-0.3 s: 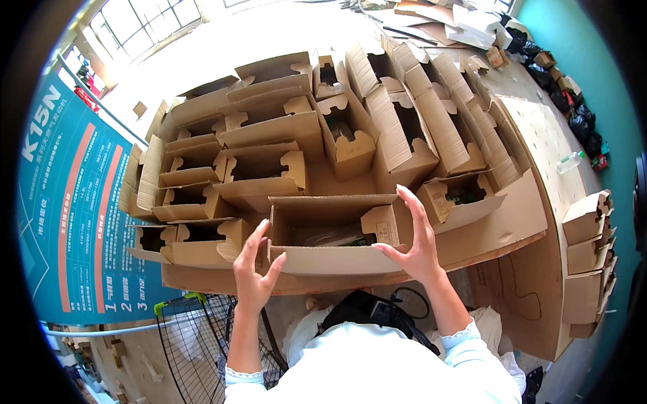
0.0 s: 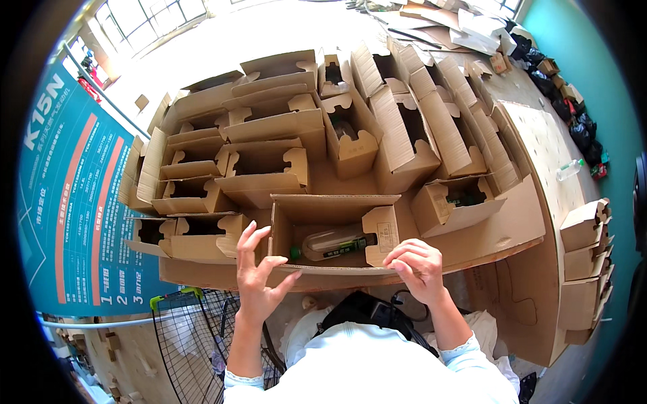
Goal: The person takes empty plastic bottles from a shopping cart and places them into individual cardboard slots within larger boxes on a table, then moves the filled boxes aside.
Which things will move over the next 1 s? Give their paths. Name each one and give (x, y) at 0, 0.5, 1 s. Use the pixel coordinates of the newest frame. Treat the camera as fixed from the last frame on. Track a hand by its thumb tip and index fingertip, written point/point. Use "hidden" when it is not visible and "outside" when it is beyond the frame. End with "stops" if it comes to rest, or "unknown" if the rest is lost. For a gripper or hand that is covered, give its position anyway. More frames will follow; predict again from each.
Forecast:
left hand: (296, 271)/(283, 261) (299, 259)/(273, 226) (330, 262)/(320, 213)
right hand: (385, 263)/(392, 267) (379, 214)/(382, 195) (372, 241)/(358, 222)

